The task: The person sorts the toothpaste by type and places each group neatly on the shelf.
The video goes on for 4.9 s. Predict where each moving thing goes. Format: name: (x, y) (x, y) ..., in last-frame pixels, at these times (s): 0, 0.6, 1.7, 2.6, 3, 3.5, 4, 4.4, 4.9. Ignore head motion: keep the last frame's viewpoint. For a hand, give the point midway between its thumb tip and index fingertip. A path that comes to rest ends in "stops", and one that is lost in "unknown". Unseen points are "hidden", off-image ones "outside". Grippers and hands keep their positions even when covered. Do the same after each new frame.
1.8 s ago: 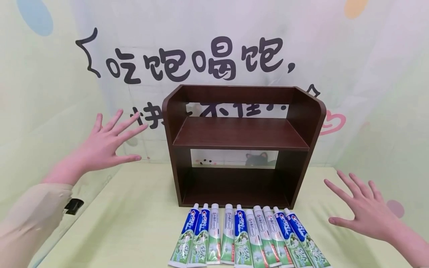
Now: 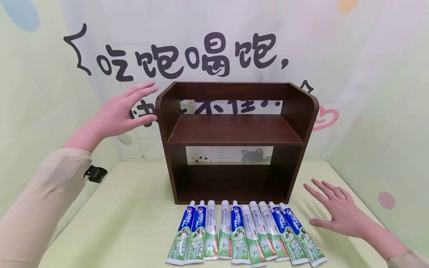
left hand: (151, 104) (153, 105) (159, 104) stops
right hand: (299, 202) (288, 208) (287, 213) (287, 219) stops

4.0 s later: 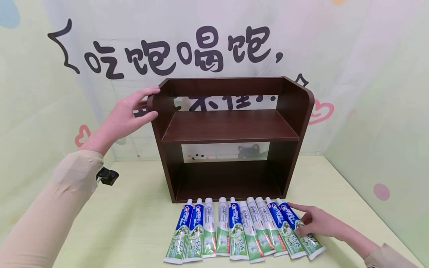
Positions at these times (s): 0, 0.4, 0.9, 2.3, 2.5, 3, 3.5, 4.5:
blue and green Crest toothpaste tube: (297, 227) (298, 227) (298, 227) (268, 206) (262, 203) (247, 191) (234, 169) (207, 117)
right hand: (284, 216) (285, 215) (284, 215) (258, 193) (251, 190) (239, 177) (226, 157) (201, 108)

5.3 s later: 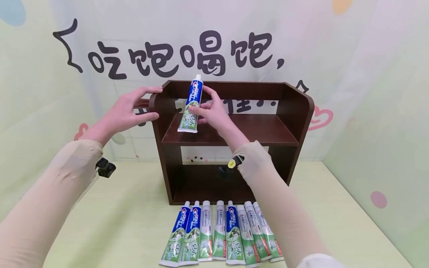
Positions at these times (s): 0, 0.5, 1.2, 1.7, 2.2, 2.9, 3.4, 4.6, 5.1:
blue and green Crest toothpaste tube: (192, 106) (182, 110) (179, 115) (176, 119) (174, 121) (174, 123) stops
right hand: (189, 97) (180, 99) (172, 110) (171, 117) (168, 123) (166, 125) (166, 126) (166, 131) (165, 132)

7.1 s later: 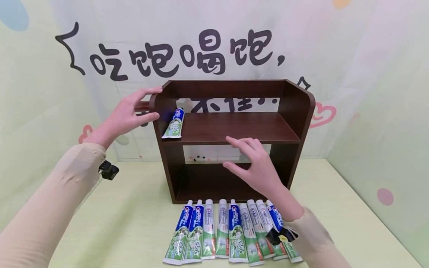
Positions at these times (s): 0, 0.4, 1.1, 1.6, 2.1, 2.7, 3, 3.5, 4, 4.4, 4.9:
right hand: (219, 152) (235, 166) (257, 183) (263, 194) (265, 202) (268, 212) (270, 215) (269, 221) (266, 224) stops

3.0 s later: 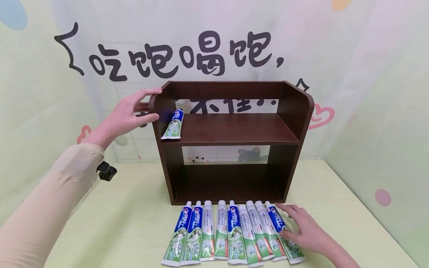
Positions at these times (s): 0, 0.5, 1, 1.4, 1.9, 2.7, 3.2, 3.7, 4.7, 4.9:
blue and green Crest toothpaste tube: (282, 232) (282, 232) (281, 234) (282, 234) (281, 235) (281, 233) (282, 233) (282, 234) (279, 224) (276, 219)
right hand: (269, 216) (268, 222) (265, 225) (264, 224) (266, 225) (267, 221) (272, 223) (273, 228) (274, 217) (273, 213)

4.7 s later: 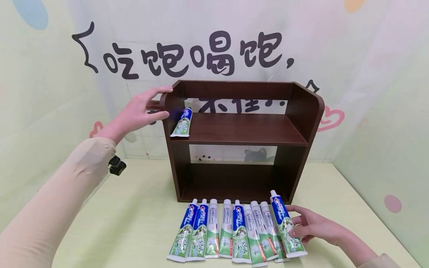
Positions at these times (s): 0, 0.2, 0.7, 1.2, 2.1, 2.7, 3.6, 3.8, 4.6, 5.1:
blue and green Crest toothpaste tube: (285, 225) (282, 220) (275, 208) (266, 190) (251, 169) (241, 148) (221, 123) (219, 119) (213, 112) (214, 114)
right hand: (279, 218) (279, 213) (271, 202) (260, 186) (244, 165) (235, 146) (217, 122) (214, 118) (208, 111) (209, 113)

